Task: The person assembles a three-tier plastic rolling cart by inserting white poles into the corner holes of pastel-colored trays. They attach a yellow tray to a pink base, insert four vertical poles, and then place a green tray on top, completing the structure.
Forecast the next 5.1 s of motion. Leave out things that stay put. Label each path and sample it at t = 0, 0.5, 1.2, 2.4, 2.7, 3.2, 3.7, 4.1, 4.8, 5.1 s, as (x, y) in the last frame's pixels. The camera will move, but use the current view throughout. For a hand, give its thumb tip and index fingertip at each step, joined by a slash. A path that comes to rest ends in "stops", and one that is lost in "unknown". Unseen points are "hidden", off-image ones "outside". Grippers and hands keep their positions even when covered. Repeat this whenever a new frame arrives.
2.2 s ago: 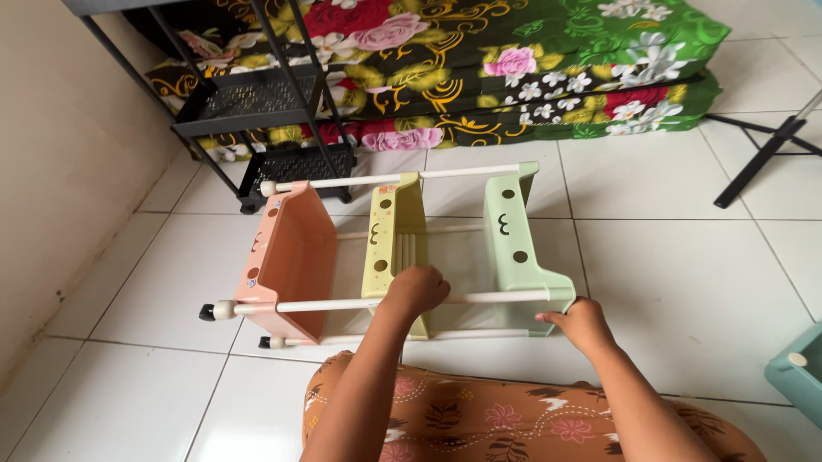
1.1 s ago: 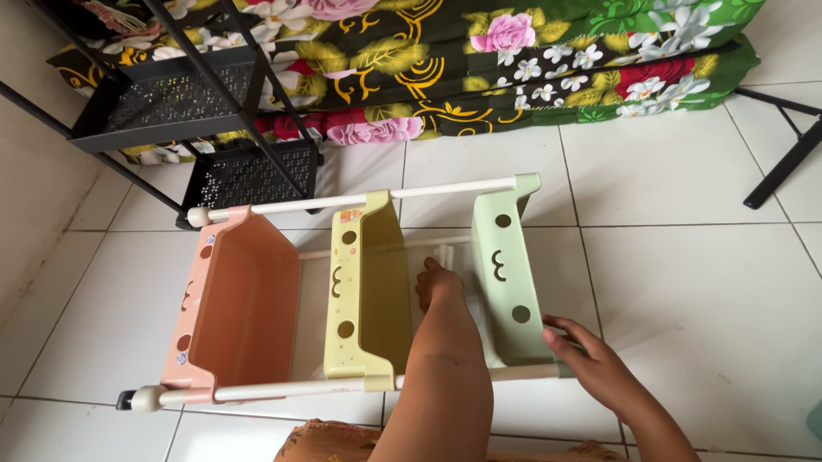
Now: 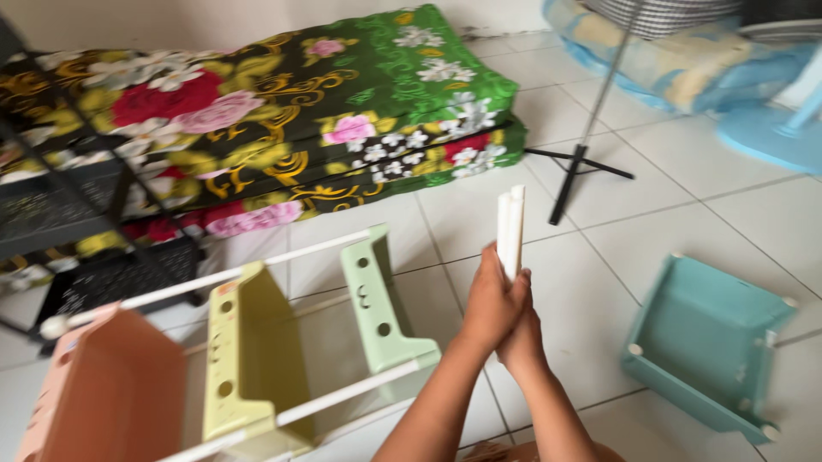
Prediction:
bunch of white poles: (510, 241) (584, 301) (595, 305) outside stops
single white pole: hidden hidden hidden (505, 301) (510, 310) (510, 321) (511, 323) stops
left hand: (525, 271)/(501, 239) (554, 323)/(537, 306) (543, 335)/(533, 315) (445, 369)/(412, 328) (444, 366)/(411, 326) (443, 364)/(409, 325) (444, 364)/(409, 325) (444, 364)/(410, 326) (442, 378)/(414, 324) (440, 377)/(414, 326)
right hand: (493, 299)/(506, 281) (550, 332)/(575, 335) (553, 352)/(592, 351) (460, 331)/(471, 316) (454, 340)/(468, 325) (454, 340)/(467, 325) (453, 342)/(468, 326) (452, 342)/(466, 328) (460, 338)/(467, 330) (459, 337)/(468, 330)

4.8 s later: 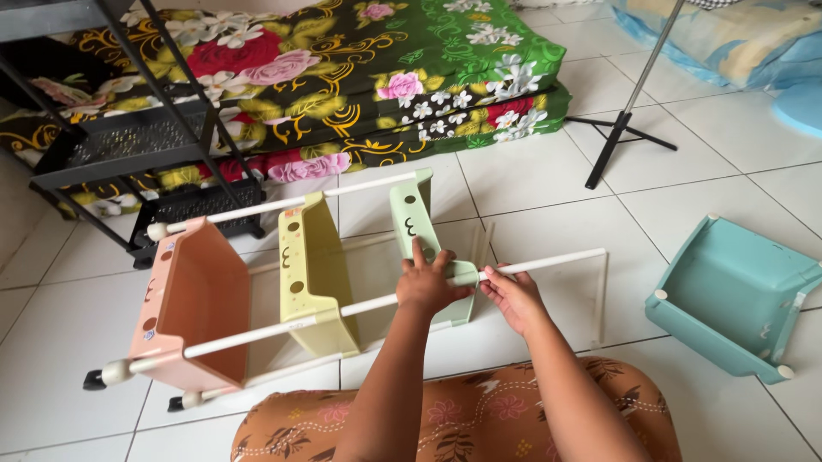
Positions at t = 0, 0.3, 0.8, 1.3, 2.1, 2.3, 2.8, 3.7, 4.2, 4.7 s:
right hand: (490, 270)/(496, 266) (490, 268)/(497, 265) (485, 270)/(493, 265) (481, 271)/(494, 267) (479, 272)/(485, 273) (479, 272)/(484, 275) (478, 271)/(478, 273) (523, 260)/(519, 258) (515, 258)/(511, 262) (508, 260)/(507, 260)

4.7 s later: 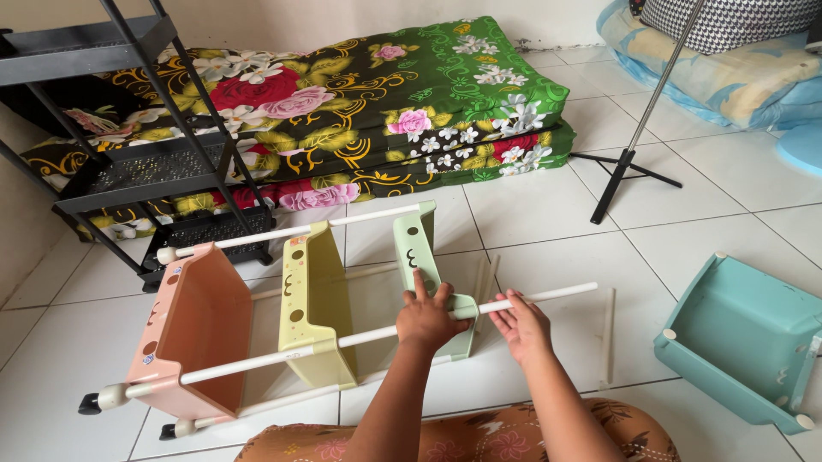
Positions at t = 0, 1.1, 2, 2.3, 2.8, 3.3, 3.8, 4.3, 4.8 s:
left hand: (470, 328)/(449, 289) (469, 328)/(448, 289) (469, 327)/(448, 289) (469, 328)/(448, 289) (468, 328)/(447, 289) (466, 328)/(447, 282) (359, 345)/(345, 324) (356, 315)/(331, 346) (363, 310)/(348, 324)
right hand: (512, 293)/(511, 293) (505, 295)/(505, 295) (505, 294)/(504, 295) (504, 295)/(505, 296) (503, 296)/(505, 296) (501, 296)/(503, 294) (547, 281)/(525, 285) (542, 278)/(529, 295) (558, 299)/(528, 298)

